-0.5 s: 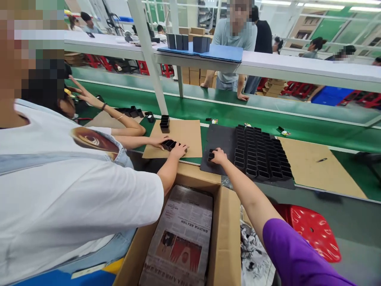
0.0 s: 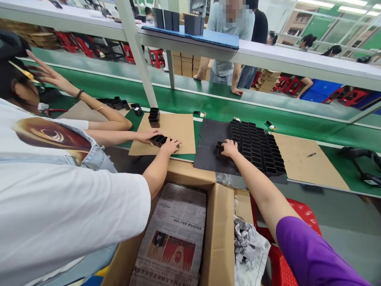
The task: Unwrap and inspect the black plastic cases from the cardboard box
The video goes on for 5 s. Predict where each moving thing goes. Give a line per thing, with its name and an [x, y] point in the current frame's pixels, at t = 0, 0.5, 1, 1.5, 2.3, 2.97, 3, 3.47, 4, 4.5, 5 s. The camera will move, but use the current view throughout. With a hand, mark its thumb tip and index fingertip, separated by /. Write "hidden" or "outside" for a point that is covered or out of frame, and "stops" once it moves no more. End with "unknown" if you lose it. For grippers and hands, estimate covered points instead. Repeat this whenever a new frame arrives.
bunch of black plastic cases: [220, 149] [226, 153] stops
pair of black plastic cases: hidden [184, 279] outside hidden hidden hidden hidden hidden hidden hidden hidden
right hand: [220, 153]/[221, 147] [220, 200]/[212, 189] outside unknown

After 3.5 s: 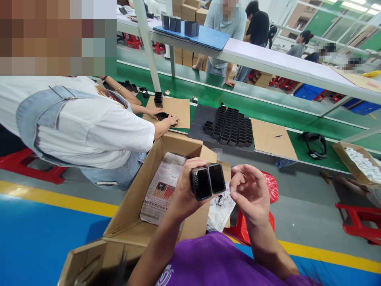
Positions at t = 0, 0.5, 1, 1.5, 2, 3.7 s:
pair of black plastic cases: [208, 182] [209, 179] [220, 180] [219, 193] [218, 193] [209, 191]
left hand: [219, 191]/[206, 167] [214, 183]/[206, 164] [216, 191]/[204, 163] [232, 214]/[218, 172] [230, 214]/[214, 172] [208, 179]/[206, 174]
right hand: [233, 191]/[243, 168] [229, 184]/[226, 176] [221, 180]/[216, 177] [209, 193]/[200, 183] [203, 205]/[198, 183] [203, 187]/[196, 181]

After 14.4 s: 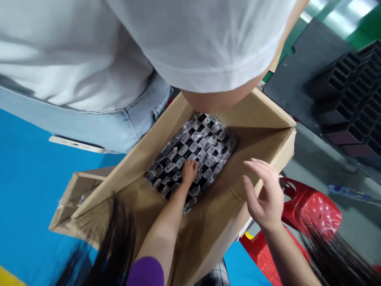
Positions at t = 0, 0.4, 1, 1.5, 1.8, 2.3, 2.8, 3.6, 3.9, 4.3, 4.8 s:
clear plastic wrappers: hidden [189, 181] [188, 189] [188, 190] [186, 181] [185, 184] [184, 187] [184, 185] [180, 188] stops
left hand: [200, 163]/[198, 165] [181, 168]/[181, 170] [182, 176]/[180, 176] [182, 173]/[181, 174] [188, 171]/[184, 167] unknown
right hand: [245, 179]/[246, 165] [193, 158]/[194, 152] [196, 160]/[196, 156] [195, 162]/[196, 159] [191, 159]/[190, 159] unknown

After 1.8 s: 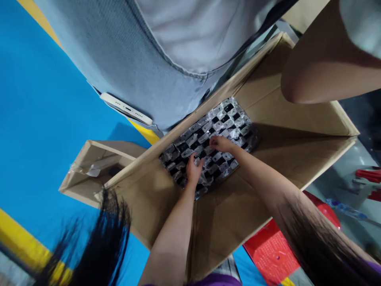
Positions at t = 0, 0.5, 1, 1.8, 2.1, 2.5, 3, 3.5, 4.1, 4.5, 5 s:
clear plastic wrappers: [199, 168] [197, 171] [195, 174] [197, 172] [191, 175] [192, 175] [194, 174] [196, 165] [195, 170] [196, 165] [199, 153]

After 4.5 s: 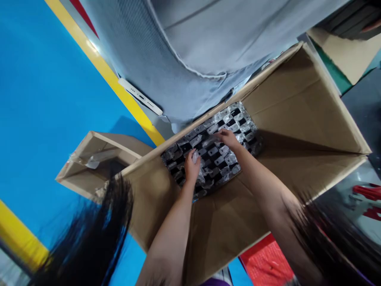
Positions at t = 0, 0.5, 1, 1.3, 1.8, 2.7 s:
clear plastic wrappers: [198, 165] [202, 154] [196, 157] [195, 159] [173, 188] [148, 219]
left hand: [198, 157]/[196, 149] [205, 146]/[205, 147] [182, 146]/[187, 150] [182, 146]/[187, 150] [184, 169]/[182, 174] [153, 203]/[155, 206]
right hand: [214, 135]/[217, 136] [208, 138]/[205, 139] [205, 141]/[204, 137] [207, 144]/[206, 139] [206, 144]/[206, 141] [198, 141]/[197, 138]

